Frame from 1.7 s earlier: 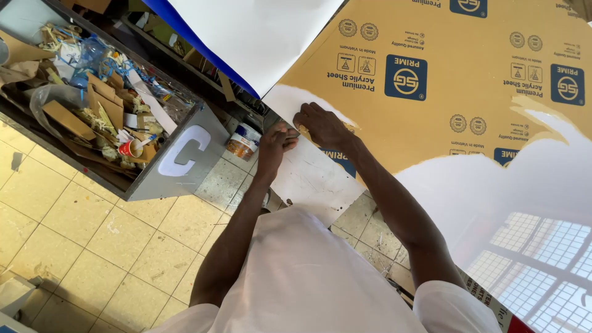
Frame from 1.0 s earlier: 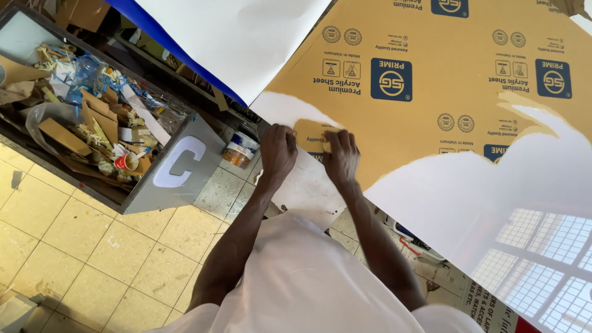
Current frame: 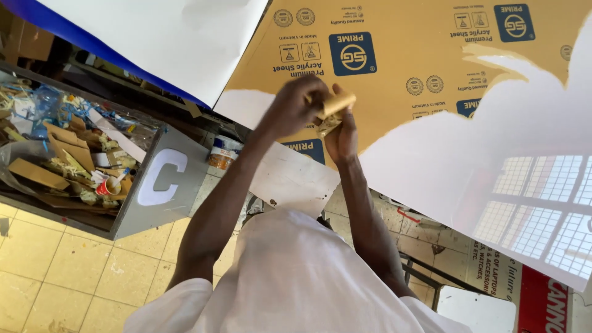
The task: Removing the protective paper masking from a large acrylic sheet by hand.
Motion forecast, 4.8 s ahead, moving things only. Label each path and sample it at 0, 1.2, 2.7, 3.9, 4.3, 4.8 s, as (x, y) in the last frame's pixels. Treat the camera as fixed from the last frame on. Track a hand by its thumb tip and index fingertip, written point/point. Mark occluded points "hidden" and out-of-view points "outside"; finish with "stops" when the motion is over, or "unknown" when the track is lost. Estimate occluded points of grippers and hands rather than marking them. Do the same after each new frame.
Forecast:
peeled brown masking paper wad: (333, 109) hidden hidden (334, 168) (335, 166) (348, 172)
left hand: (321, 103)/(328, 101) (332, 171)/(341, 155) (333, 176)/(341, 157) (333, 173)/(342, 155) (338, 175)/(338, 169) (339, 171)/(339, 170)
right hand: (344, 103)/(334, 86) (348, 176)/(346, 173) (347, 176)/(346, 175) (345, 177)/(344, 173) stops

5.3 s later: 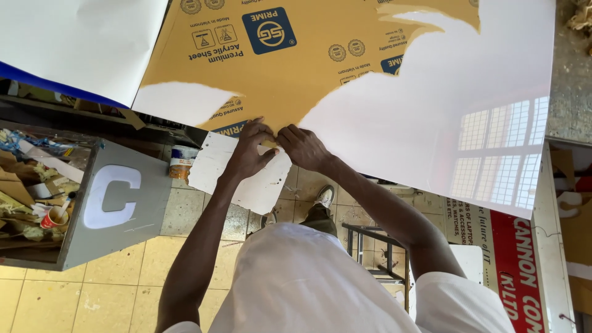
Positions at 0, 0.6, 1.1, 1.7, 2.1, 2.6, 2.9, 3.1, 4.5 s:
peeled brown masking paper wad: (271, 142) (268, 140) (268, 138) (290, 144) (290, 139) (286, 128) (282, 125) (282, 123) (271, 111)
left hand: (278, 151)/(274, 143) (278, 149)/(274, 139) (275, 139)/(273, 133) (281, 143)/(263, 157) (280, 140)/(261, 147) (282, 138)/(258, 147) (282, 140)/(267, 147) (281, 140)/(267, 145) (281, 139)/(259, 134)
right hand: (281, 141)/(283, 143) (281, 133)/(280, 139) (279, 128)/(279, 134) (281, 140)/(284, 138) (287, 134)/(288, 136) (280, 123)/(283, 127) (276, 118)/(279, 122) (276, 116)/(278, 121) (262, 106)/(267, 110)

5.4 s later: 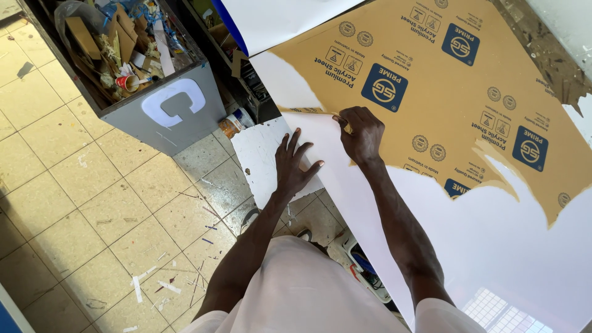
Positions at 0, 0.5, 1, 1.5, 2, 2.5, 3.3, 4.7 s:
peeled brown masking paper wad: (344, 124) (350, 116) (383, 116) (463, 154) (408, 179) (372, 133) (396, 105) (356, 161)
left hand: (323, 162)/(312, 144) (323, 161)/(312, 143) (323, 161)/(312, 144) (324, 161)/(314, 144) (398, 167)/(404, 150) (363, 113)/(371, 103) (355, 84)/(352, 78) (352, 142)/(357, 134)
right hand: (337, 113)/(340, 121) (341, 104)/(345, 109) (384, 116)/(387, 124) (482, 141)/(479, 148) (440, 174)/(433, 169) (369, 118)/(372, 121) (402, 100)/(404, 103) (352, 161)/(355, 154)

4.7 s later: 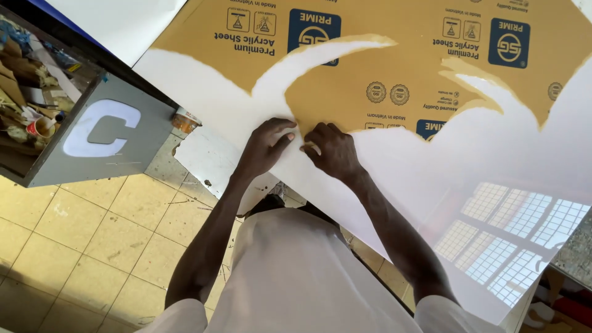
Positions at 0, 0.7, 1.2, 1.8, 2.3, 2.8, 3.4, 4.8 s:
peeled brown masking paper wad: (310, 148) (310, 154) (320, 147) (332, 137) (323, 143) (309, 136) (325, 129) (317, 110)
left hand: (294, 135)/(297, 123) (291, 136)/(297, 133) (297, 142)/(301, 139) (302, 150)/(305, 150) (293, 149)/(304, 145) (302, 146)/(307, 131) (303, 130)/(300, 117) (296, 124)/(271, 85)
right hand: (306, 148)/(307, 141) (316, 147)/(315, 151) (305, 147)/(311, 152) (322, 134)/(326, 125) (318, 142)/(317, 136) (316, 144)/(313, 143) (322, 126)/(325, 128) (322, 112)/(325, 115)

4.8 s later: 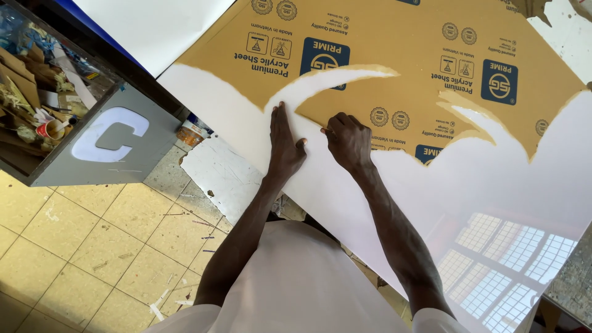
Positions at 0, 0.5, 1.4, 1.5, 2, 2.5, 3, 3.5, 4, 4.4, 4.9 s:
peeled brown masking paper wad: (325, 128) (346, 115) (418, 94) (424, 97) outside (458, 140) (413, 103) (448, 137) (481, 195) (387, 173) (386, 177)
left hand: (304, 140)/(283, 102) (301, 143)/(285, 106) (348, 99)/(338, 75) (349, 100)/(337, 77) (350, 101)/(339, 76) (398, 94)/(387, 71) (409, 91)/(407, 75) (461, 135)/(473, 119) (477, 202)/(491, 184) (405, 151)/(405, 131) (379, 154)/(383, 139)
right hand: (329, 129)/(332, 133) (350, 115)/(352, 123) (429, 105)/(429, 113) (437, 112)/(440, 120) outside (457, 143)/(468, 132) (422, 115)/(425, 108) (455, 133)/(449, 138) (493, 200)/(486, 191) (396, 162)/(389, 168) (410, 184)/(411, 151)

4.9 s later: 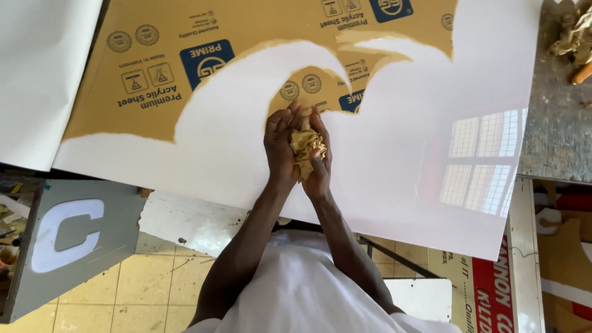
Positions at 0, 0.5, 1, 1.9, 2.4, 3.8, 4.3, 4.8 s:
peeled brown masking paper wad: (307, 150) (376, 148) (393, 159) hidden hidden hidden hidden hidden
left hand: (295, 129)/(290, 114) (361, 152)/(370, 131) (388, 134)/(389, 134) (280, 119)/(283, 117) (242, 117)/(246, 113) (241, 118)/(245, 114) (250, 124)/(255, 117) (271, 132)/(272, 129)
right hand: (321, 148)/(316, 113) (374, 135)/(366, 134) (390, 171)/(396, 146) (319, 148)/(317, 146) (269, 150)/(271, 151) (269, 151)/(268, 151) (273, 140)/(274, 140) (274, 146)/(275, 129)

